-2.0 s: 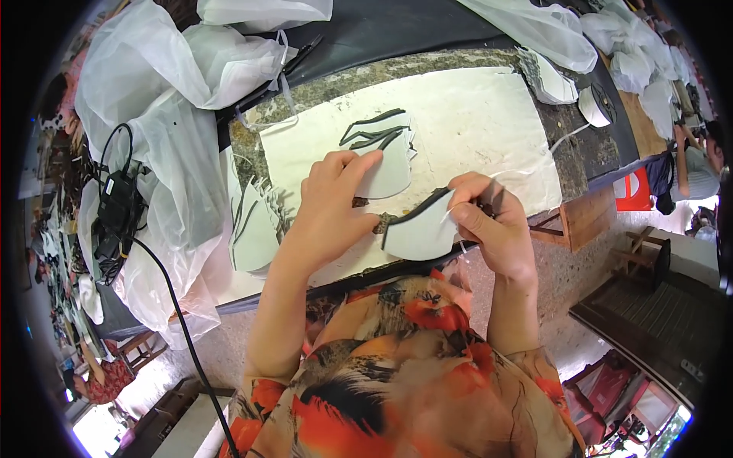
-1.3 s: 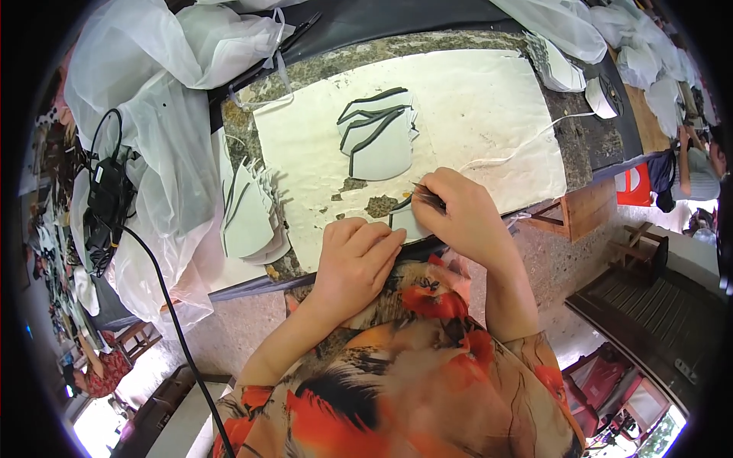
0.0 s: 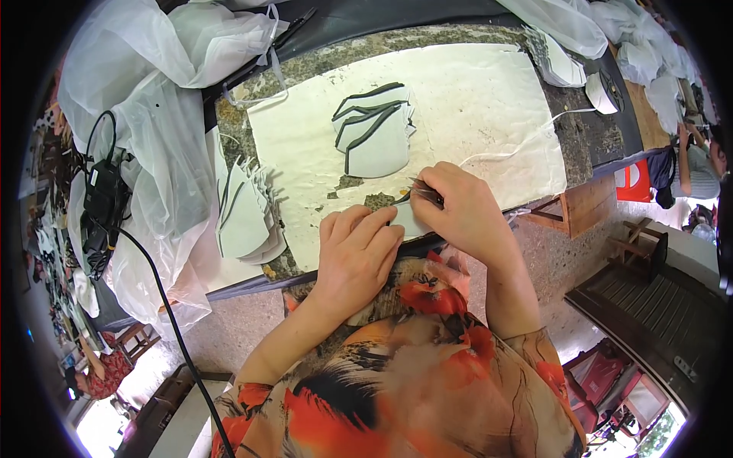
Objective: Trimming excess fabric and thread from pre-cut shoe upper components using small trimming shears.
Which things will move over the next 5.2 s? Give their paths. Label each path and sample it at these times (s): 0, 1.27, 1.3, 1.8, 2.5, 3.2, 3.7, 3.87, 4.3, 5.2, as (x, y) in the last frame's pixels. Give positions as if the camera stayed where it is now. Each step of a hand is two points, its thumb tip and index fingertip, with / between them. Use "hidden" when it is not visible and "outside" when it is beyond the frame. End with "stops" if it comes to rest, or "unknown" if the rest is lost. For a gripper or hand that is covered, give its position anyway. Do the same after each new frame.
small black trimming shears: (428, 194) (427, 192) (427, 192) (435, 188) (433, 190) (441, 173) (451, 159) (452, 156) (454, 155) (456, 184)
grey black-edged shoe upper piece: (405, 222) (405, 223) (405, 223) (411, 220) (416, 219) (426, 210) (434, 208) (434, 208) (434, 206) (417, 222)
thin white tape strip: (511, 153) (509, 152) (509, 152) (514, 154) (519, 157) (521, 150) (527, 145) (527, 145) (531, 145) (528, 160)
left hand: (395, 242)/(398, 230) (395, 241)/(398, 231) (395, 241)/(398, 231) (395, 240)/(399, 229) (398, 235)/(406, 206) (406, 229)/(415, 198) (404, 227)/(420, 188) (405, 226)/(423, 185) (403, 222)/(425, 181) (393, 244)/(388, 207)
right hand: (422, 196)/(426, 192) (421, 196)/(425, 194) (421, 196)/(425, 194) (425, 192)/(431, 187) (425, 193)/(432, 185) (430, 179)/(440, 169) (437, 167)/(447, 162) (438, 165)/(450, 159) (444, 164)/(453, 160) (439, 206)/(443, 181)

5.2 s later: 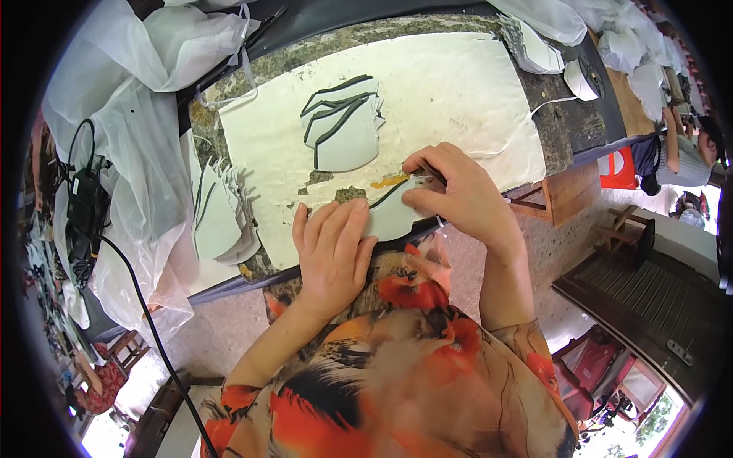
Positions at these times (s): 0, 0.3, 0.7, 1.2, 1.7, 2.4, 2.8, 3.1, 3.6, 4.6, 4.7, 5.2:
small black trimming shears: (429, 175) (433, 195) (441, 194) (390, 185) (384, 174) (379, 179) (380, 173) (407, 164) (414, 166) (423, 170) (430, 174) (426, 177)
grey black-edged shoe upper piece: (391, 215) (382, 220) (360, 235) (363, 239) (349, 224) (358, 232) (360, 235) (360, 234) (370, 217) (360, 228) (356, 228) (351, 225)
thin white tape strip: (504, 148) (500, 126) (495, 111) (480, 118) (486, 119) (485, 119) (485, 117) (489, 109) (485, 113) (493, 120) (493, 120) (500, 128)
left hand: (368, 238)/(360, 201) (381, 235)/(371, 196) (366, 200)/(369, 207) (362, 200)/(370, 192) (349, 185)/(360, 180) (358, 193)/(368, 185) (361, 197)/(370, 189) (361, 194)/(372, 190) (368, 191)/(378, 187) (366, 195)/(371, 190) (362, 194)/(367, 189) (361, 199)/(363, 190)
right hand: (412, 198)/(417, 173) (409, 211)/(410, 198) (413, 199)/(399, 179) (394, 193)/(380, 173) (387, 193)/(374, 173) (382, 189)/(374, 177) (384, 182)/(377, 186) (380, 185)/(379, 174) (381, 179)/(385, 176) (392, 180)/(389, 175) (403, 180)/(399, 177) (403, 186)/(401, 126)

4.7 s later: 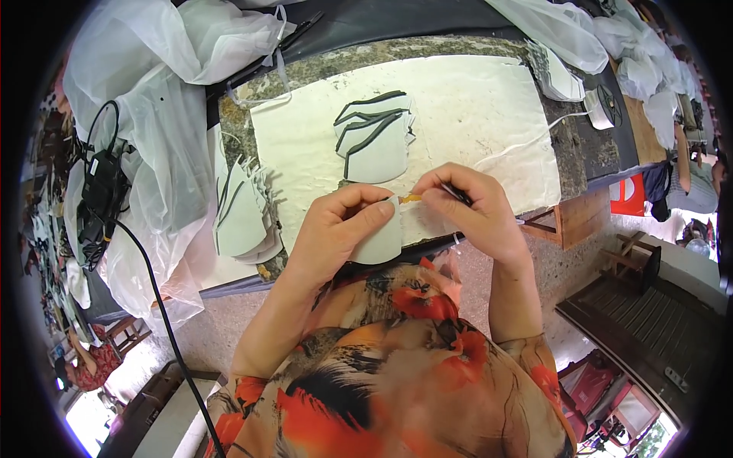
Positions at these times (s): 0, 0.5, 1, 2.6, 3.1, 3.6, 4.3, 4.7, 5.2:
small black trimming shears: (455, 192) (450, 194) (450, 231) (429, 208) (428, 208) (430, 207) (396, 216) (379, 213) (377, 206)
grey black-edged shoe upper piece: (379, 238) (373, 235) (386, 246) (375, 247) (375, 247) (371, 251) (348, 251) (355, 250) (361, 248)
thin white tape strip: (518, 145) (524, 153) (526, 159) (509, 154) (509, 154) (510, 159) (498, 160) (503, 156) (507, 151)
left hand: (389, 206)/(392, 201) (387, 210)/(387, 201) (394, 219)/(407, 214) (385, 226)/(386, 215) (385, 227)/(386, 216) (386, 226)/(383, 221) (361, 221)/(363, 218) (364, 219)/(365, 214) (365, 216)/(369, 212)
right hand: (430, 195)/(425, 192) (429, 202)/(430, 143) (424, 239)/(411, 178) (400, 220)/(405, 219) (401, 219)/(408, 218) (408, 217)/(408, 213) (404, 224)/(390, 206) (389, 216)/(383, 212) (388, 209)/(384, 228)

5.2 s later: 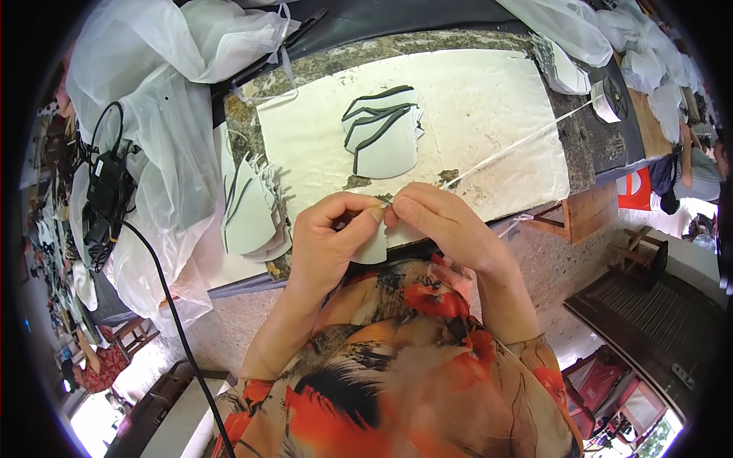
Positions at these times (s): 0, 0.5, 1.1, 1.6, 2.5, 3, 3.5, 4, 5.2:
small black trimming shears: (387, 202) (414, 192) (428, 219) (441, 193) (461, 183) (432, 235) (449, 217) (432, 209) (422, 212)
grey black-edged shoe upper piece: (371, 244) (376, 245) (369, 253) (253, 210) (245, 218) stops
grey black-edged shoe upper piece: (386, 150) (386, 150) (386, 150) (386, 150) (399, 158) (397, 198) (397, 197) (397, 230) (394, 231)
thin white tape strip: (515, 144) (514, 139) (508, 148) (514, 157) (538, 144) (529, 159) (530, 157) (523, 162) (525, 169)
left hand: (375, 211)/(378, 208) (378, 217)/(379, 212) (374, 239)/(375, 228) (239, 190)/(224, 161) (382, 167)/(378, 152) (393, 191)/(392, 156) (393, 227)/(391, 207) (395, 261)/(400, 236) (390, 258)/(398, 235)
right hand: (398, 204)/(394, 224) (391, 203)/(392, 205) (397, 224)/(396, 221) (414, 203)/(406, 204) (432, 192)/(417, 186) (424, 241)/(408, 233) (421, 226)/(423, 225) (411, 214)/(414, 217) (407, 212)/(415, 209)

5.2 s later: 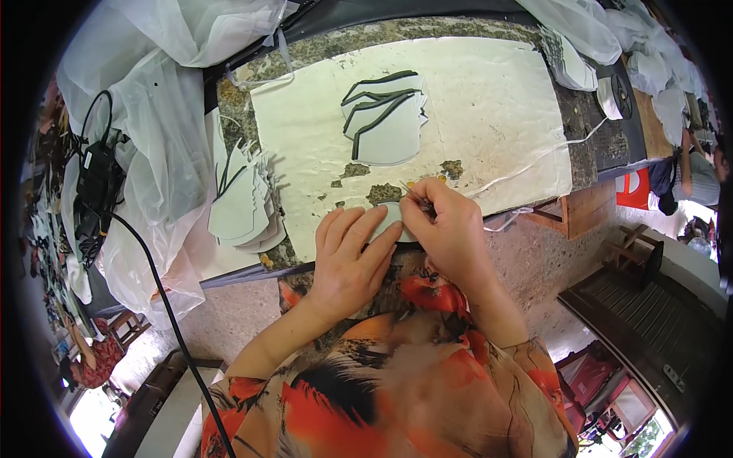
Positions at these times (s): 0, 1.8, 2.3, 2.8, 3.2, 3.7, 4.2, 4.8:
small black trimming shears: (421, 203) (434, 191) (451, 178) (447, 184) (461, 187) (456, 188) (461, 189) (464, 201)
grey black-edged shoe upper piece: (392, 222) (410, 220) (422, 213) (417, 213) (410, 219) (409, 221) (402, 234) (375, 245)
thin white tape strip: (529, 163) (537, 160) (544, 155) (544, 156) (546, 151) (537, 148) stops
left hand: (387, 250)/(396, 226) (397, 248)/(400, 207) (398, 245)/(412, 202) (411, 245)/(410, 201) (410, 241)/(393, 198) (392, 224)/(387, 214) (370, 217)/(385, 196) (398, 213)/(396, 214)
right hand: (406, 203)/(414, 199) (425, 194)/(431, 188) (442, 182)/(447, 179) (440, 185)/(448, 181) (442, 194)/(442, 191) (432, 205)/(438, 207) (434, 207)/(437, 206) (440, 204)/(427, 192)

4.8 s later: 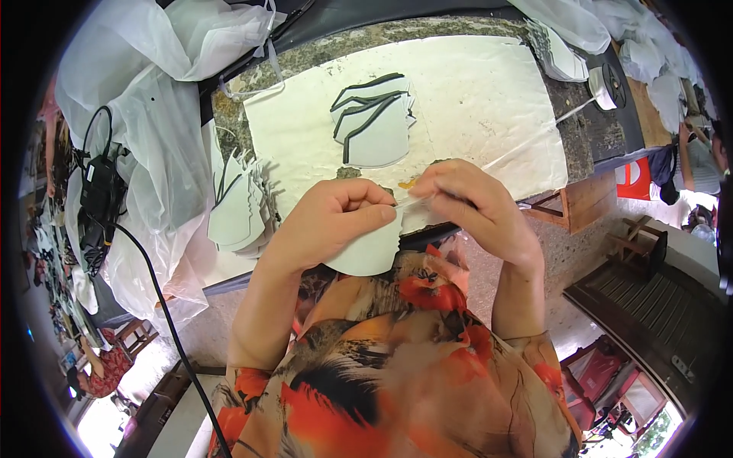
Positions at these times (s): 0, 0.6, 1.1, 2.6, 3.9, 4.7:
small black trimming shears: (456, 198) (414, 192) (407, 185) (419, 144) (459, 172) (459, 164)
grey black-edged shoe upper piece: (371, 246) (374, 244) (382, 238) (230, 204) stops
grey black-edged shoe upper piece: (377, 137) (377, 137) (377, 137) (386, 136) (399, 176) (421, 227)
thin white tape strip: (530, 139) (520, 133) (520, 132) (531, 116) (534, 117) (528, 121)
left hand: (391, 214)/(390, 214) (381, 208)/(389, 200) (388, 200)/(395, 195) (371, 169)/(364, 126) (389, 196)/(383, 176) (392, 234)/(409, 191)
right hand: (432, 202)/(419, 191) (416, 200)/(413, 190) (422, 185)/(410, 193) (405, 150)/(414, 116) (423, 161)/(431, 145) (440, 171)/(430, 169)

